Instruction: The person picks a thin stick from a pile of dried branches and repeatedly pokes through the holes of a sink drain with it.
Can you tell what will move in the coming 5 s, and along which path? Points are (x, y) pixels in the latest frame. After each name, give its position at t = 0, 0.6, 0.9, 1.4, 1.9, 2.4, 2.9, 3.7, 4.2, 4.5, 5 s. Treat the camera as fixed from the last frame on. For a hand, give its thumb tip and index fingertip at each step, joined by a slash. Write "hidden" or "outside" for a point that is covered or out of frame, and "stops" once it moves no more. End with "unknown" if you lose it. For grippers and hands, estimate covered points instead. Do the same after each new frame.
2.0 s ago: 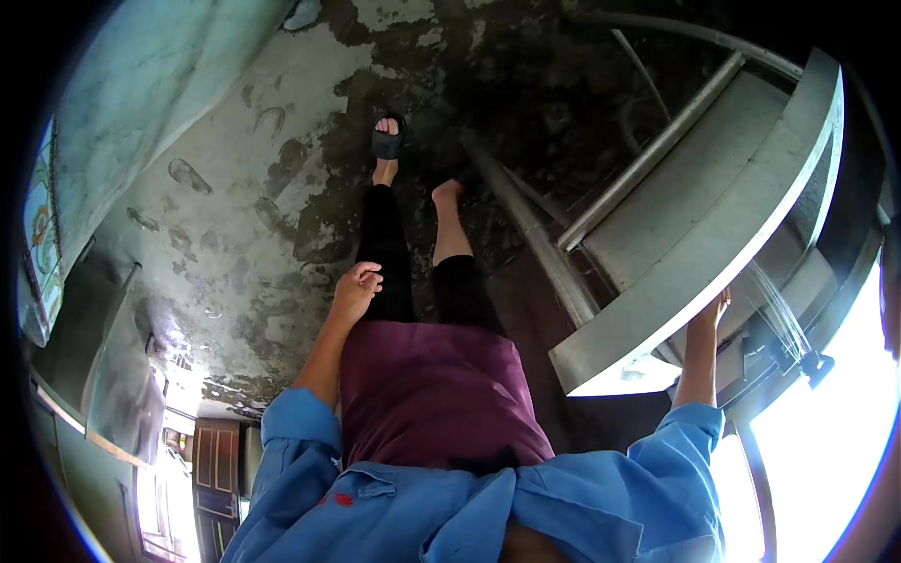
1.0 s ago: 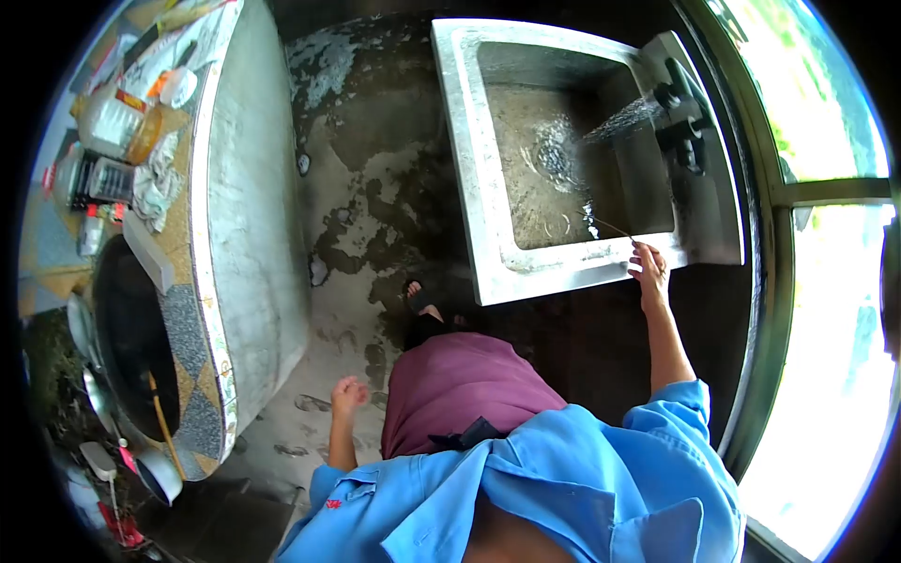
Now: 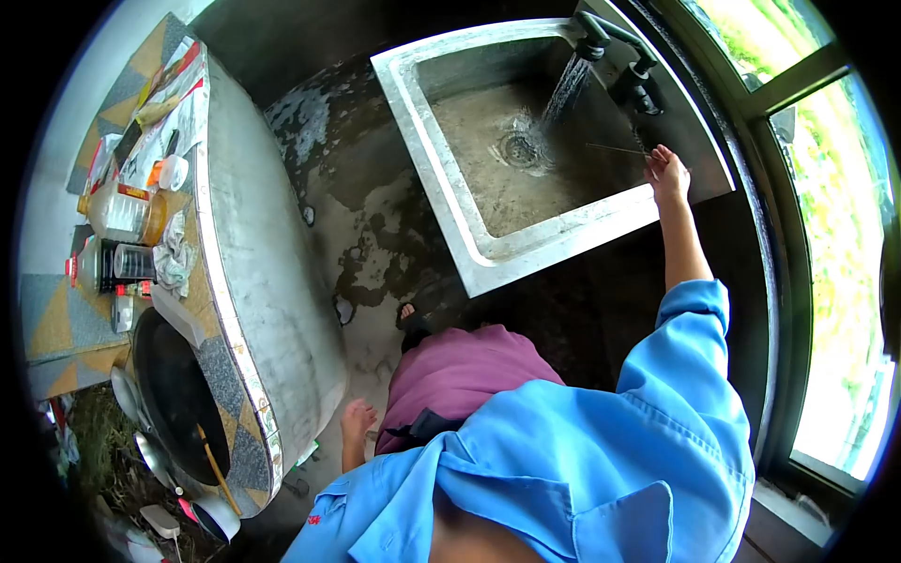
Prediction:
thin dried stick: (624, 149) (619, 127) (617, 118) (577, 136) (529, 161) (538, 135) (520, 138) (534, 139) (531, 139) (521, 144) (521, 141)
black faucet handle: (646, 103) (646, 103) (641, 100) (624, 85) stops
left hand: (358, 403)/(362, 397) (389, 426)/(387, 417) (389, 423)/(387, 414) (368, 426)/(366, 418) (295, 342)/(299, 339) (265, 269)/(269, 269) (297, 184)/(301, 188) (308, 158)/(313, 163) stops
right hand: (668, 152)/(657, 146) (658, 135)/(655, 128) (652, 111)/(649, 109) (641, 123)/(627, 126) (562, 151)/(555, 154) (553, 141)/(548, 141) (523, 144)/(522, 142) (538, 146)/(540, 144) (533, 146)/(534, 145) (521, 147)/(520, 150) (518, 142)/(522, 145)

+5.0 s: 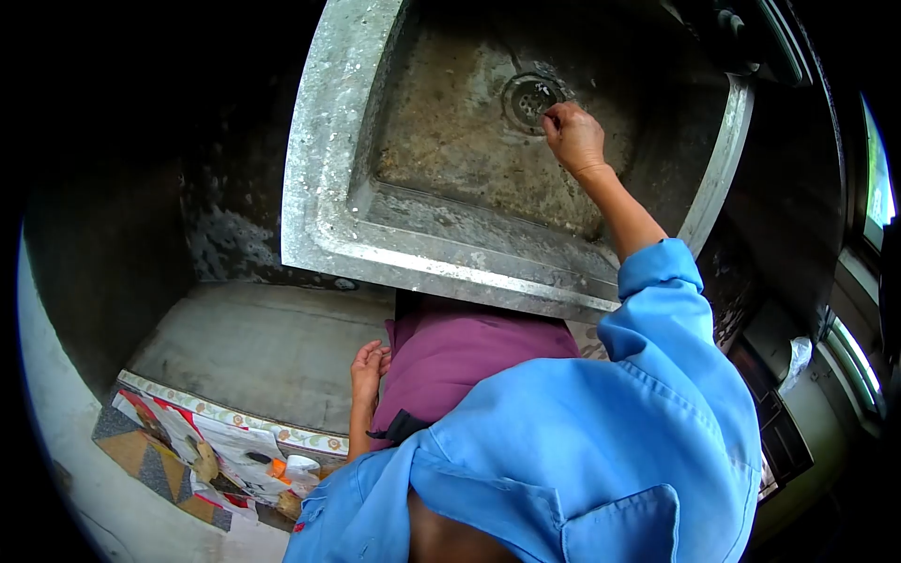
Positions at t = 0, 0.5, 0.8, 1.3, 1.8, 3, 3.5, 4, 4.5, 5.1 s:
thin dried stick: (545, 113) (561, 97) (564, 106) (541, 150) (535, 119) (533, 101) (588, 117) (575, 111) (568, 113) (531, 132)
right hand: (545, 119)/(548, 116) (572, 102)/(576, 100) (572, 110)/(576, 109) (563, 175)/(565, 172) (540, 124)/(542, 121) (539, 110)/(539, 110) (614, 121)/(615, 122) (587, 115)/(589, 116) (570, 120)/(572, 119) (544, 144)/(545, 140)

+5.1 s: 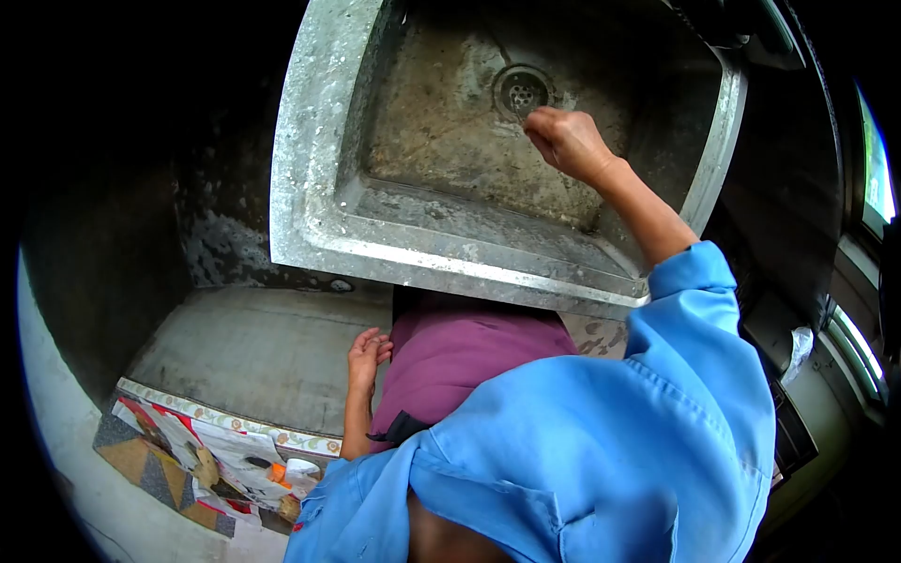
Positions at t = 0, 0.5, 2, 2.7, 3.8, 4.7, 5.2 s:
thin dried stick: (521, 121) (516, 90) (591, 77) (581, 91) (533, 100) (537, 83) hidden
left hand: (375, 338)/(376, 329) (378, 339)/(379, 330) (384, 335)/(386, 327) (380, 338)/(381, 329) (385, 334)/(387, 325) (379, 337)/(380, 328) (416, 318)/(417, 309)
right hand: (535, 133)/(536, 129) (520, 91)/(518, 88) (617, 78)/(614, 79) (598, 93)/(597, 95) (534, 102)/(538, 101) (539, 90)/(545, 91) (535, 90)/(538, 97)

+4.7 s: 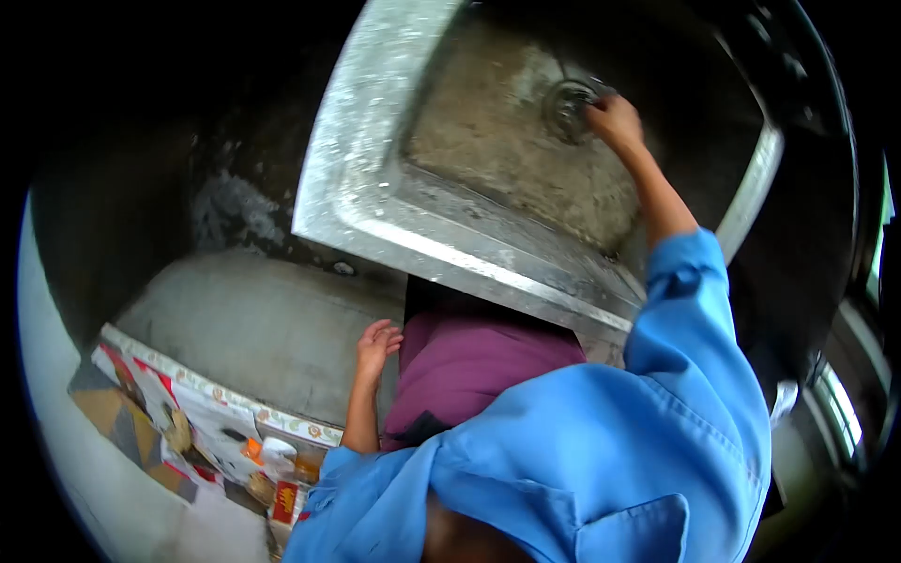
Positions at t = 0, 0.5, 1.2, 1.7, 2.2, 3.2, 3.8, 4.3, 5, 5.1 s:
thin dried stick: (590, 103) hidden hidden (618, 116) (631, 128) (615, 107) (629, 126) (604, 124) (603, 127) (606, 105)
left hand: (384, 328)/(385, 319) (424, 314)/(426, 305) (420, 305)/(423, 299) (388, 306)/(393, 299) (365, 317)/(368, 309) (383, 323)/(384, 313) stops
right hand: (592, 110)/(595, 113) (587, 110)/(589, 117) (619, 116)/(619, 122) (659, 126)/(655, 131) (652, 144)/(655, 144) (631, 117)/(635, 117) (651, 141)/(652, 139) (602, 135)/(606, 135) (605, 134)/(610, 139) (608, 111)/(615, 118)

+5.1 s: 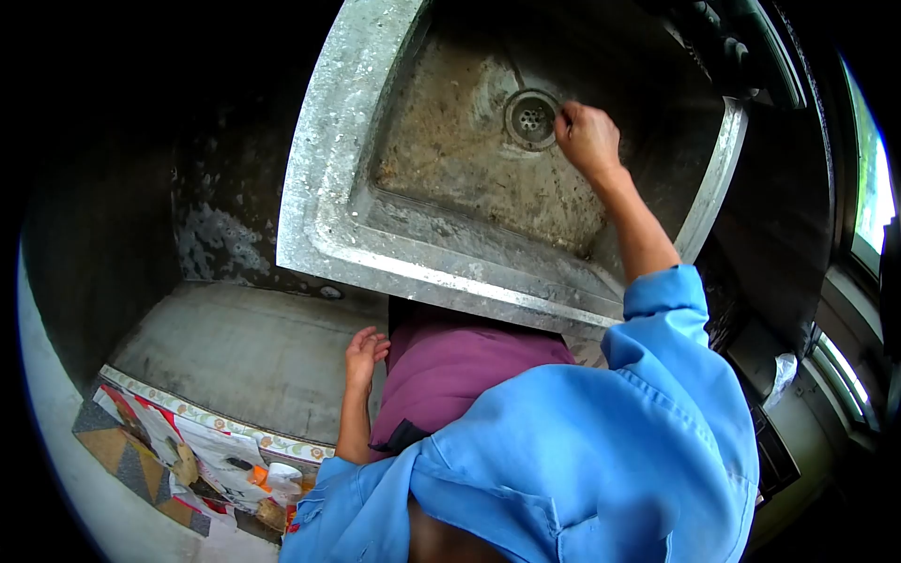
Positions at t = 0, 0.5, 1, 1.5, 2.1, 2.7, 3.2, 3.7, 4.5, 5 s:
thin dried stick: (560, 111) (541, 114) (536, 106) hidden hidden (600, 130) (588, 134) (575, 146) (542, 122) (584, 120)
left hand: (373, 336)/(375, 328) (376, 338)/(377, 330) (381, 336)/(383, 329) (384, 332)/(385, 324) (386, 335)/(388, 324) (383, 341)/(386, 333) (379, 343)/(381, 335) (384, 341)/(386, 332) stops
right hand: (563, 116)/(570, 122) (542, 117)/(544, 116) (538, 117)/(544, 112) (542, 116)/(544, 113) (536, 112)/(540, 110) (637, 144)/(636, 149) (610, 145)/(608, 149) (590, 157)/(592, 158) (542, 126)/(542, 122) (603, 128)/(606, 129)

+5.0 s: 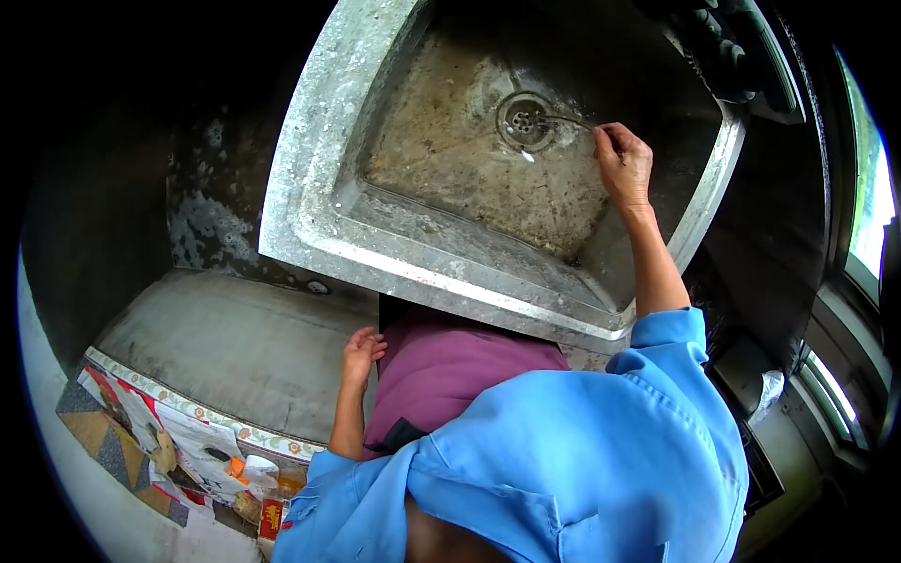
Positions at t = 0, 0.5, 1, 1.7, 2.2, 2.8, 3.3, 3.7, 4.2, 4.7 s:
thin dried stick: (577, 122) (590, 125) (574, 131) (579, 131) (561, 139) (554, 151) (539, 133) (518, 119) (540, 119) (573, 121)
right hand: (596, 132)/(599, 133) (611, 137)/(610, 139) (590, 140)/(590, 139) (599, 134)/(596, 140) (572, 145)/(577, 146) (566, 157)/(567, 161) (545, 145)/(547, 146) (524, 126)/(524, 122) (523, 124)/(523, 122) (599, 132)/(602, 136)

